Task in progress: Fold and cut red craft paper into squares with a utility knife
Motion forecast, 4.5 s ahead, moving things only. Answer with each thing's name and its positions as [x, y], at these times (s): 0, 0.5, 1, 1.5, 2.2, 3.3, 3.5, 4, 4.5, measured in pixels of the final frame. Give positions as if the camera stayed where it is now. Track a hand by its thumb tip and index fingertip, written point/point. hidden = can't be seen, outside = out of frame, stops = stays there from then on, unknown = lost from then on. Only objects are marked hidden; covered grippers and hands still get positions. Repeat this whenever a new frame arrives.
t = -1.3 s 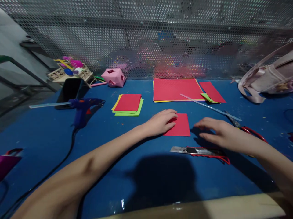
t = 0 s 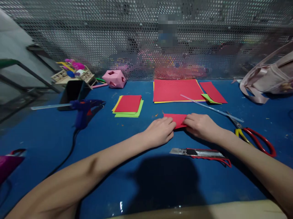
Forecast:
small red paper square: [176, 120] [136, 92] [130, 104] [119, 101] stops
long translucent glue stick: [212, 108] [212, 108] [212, 108] [195, 105] [132, 89] [122, 85] [120, 85] [128, 85] [124, 87]
left hand: [173, 131]/[171, 130] [129, 95]/[131, 99] [119, 112]/[125, 109] [153, 107]/[157, 102] [129, 93]/[127, 89] unknown
right hand: [186, 126]/[185, 126] [187, 120]/[186, 120] [192, 113]/[190, 112] [201, 107]/[199, 109] [160, 95]/[161, 92] [173, 104]/[175, 106] stops

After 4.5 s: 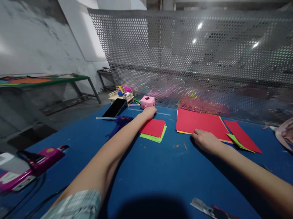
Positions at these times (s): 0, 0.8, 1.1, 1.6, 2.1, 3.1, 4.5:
large red paper sheet: [201, 123] [201, 123] [201, 123] [201, 123] [201, 123] [203, 137] [204, 162]
right hand: [195, 138]/[194, 139] [201, 133]/[202, 133] [203, 135]/[204, 134] [201, 133]/[203, 133] [190, 133]/[192, 130] [196, 151]/[194, 153] [186, 140]/[184, 137]

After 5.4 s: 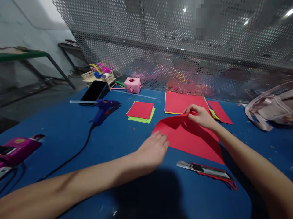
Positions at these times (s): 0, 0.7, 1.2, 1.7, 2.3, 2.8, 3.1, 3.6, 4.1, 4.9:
left hand: [164, 149]/[166, 146] [179, 167]/[172, 146] [176, 164]/[166, 146] [153, 142]/[152, 144] [150, 136]/[152, 138] [147, 138]/[157, 138] [147, 138]/[155, 139] stops
right hand: [189, 115]/[187, 114] [194, 135]/[185, 135] [197, 143]/[190, 141] [197, 144]/[190, 143] [197, 146]/[192, 146] [198, 147]/[193, 148] [198, 148]/[195, 148] [198, 150]/[196, 150] [198, 151]/[197, 152] [200, 152]/[198, 154]

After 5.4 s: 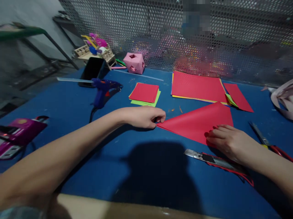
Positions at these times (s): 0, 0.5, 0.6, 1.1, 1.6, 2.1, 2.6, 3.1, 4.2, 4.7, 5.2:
large red paper sheet: [200, 123] [200, 123] [200, 123] [200, 122] [200, 123] [202, 124] [201, 123] [202, 126] [203, 126] [203, 128] [202, 130]
left hand: [151, 125]/[158, 125] [150, 125]/[157, 126] [150, 125]/[156, 126] [151, 125]/[156, 125] [155, 126]/[158, 125] [199, 156]/[196, 154] [226, 171]/[210, 152] [228, 174]/[211, 154] [228, 176]/[211, 155] [219, 167]/[202, 149] [194, 159]/[184, 139]
right hand: [212, 141]/[206, 145] [212, 140]/[206, 142] [210, 140]/[203, 139] [203, 140]/[202, 137] [212, 140]/[206, 141] [215, 139]/[208, 142] [219, 135]/[206, 135] [170, 121]/[166, 125] [167, 124]/[161, 127] stops

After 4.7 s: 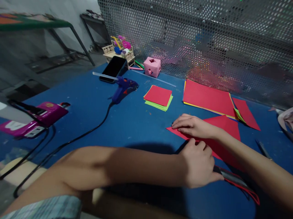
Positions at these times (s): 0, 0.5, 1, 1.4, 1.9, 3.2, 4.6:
left hand: [226, 179]/[208, 159] [200, 168]/[192, 146] [197, 170]/[191, 146] [197, 171]/[190, 147] [195, 172]/[191, 146] [198, 172]/[193, 146] [198, 176]/[190, 147]
right hand: [179, 130]/[171, 131] [178, 130]/[171, 131] [177, 129]/[169, 131] [180, 129]/[174, 128] [207, 121]/[200, 120] [208, 129]/[210, 116] [174, 134]/[163, 129]

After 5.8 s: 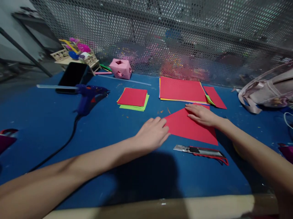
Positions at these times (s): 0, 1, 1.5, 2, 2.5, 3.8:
large red paper sheet: [190, 126] [176, 104] [180, 113] outside hidden [138, 8]
left hand: [168, 134]/[163, 133] [165, 114]/[176, 104] [162, 113]/[175, 106] [93, 36]/[100, 68] unknown
right hand: [188, 116]/[183, 109] [179, 118]/[175, 119] [197, 118]/[193, 105] [151, 131]/[150, 116] [190, 122]/[193, 110] [195, 118]/[199, 113]

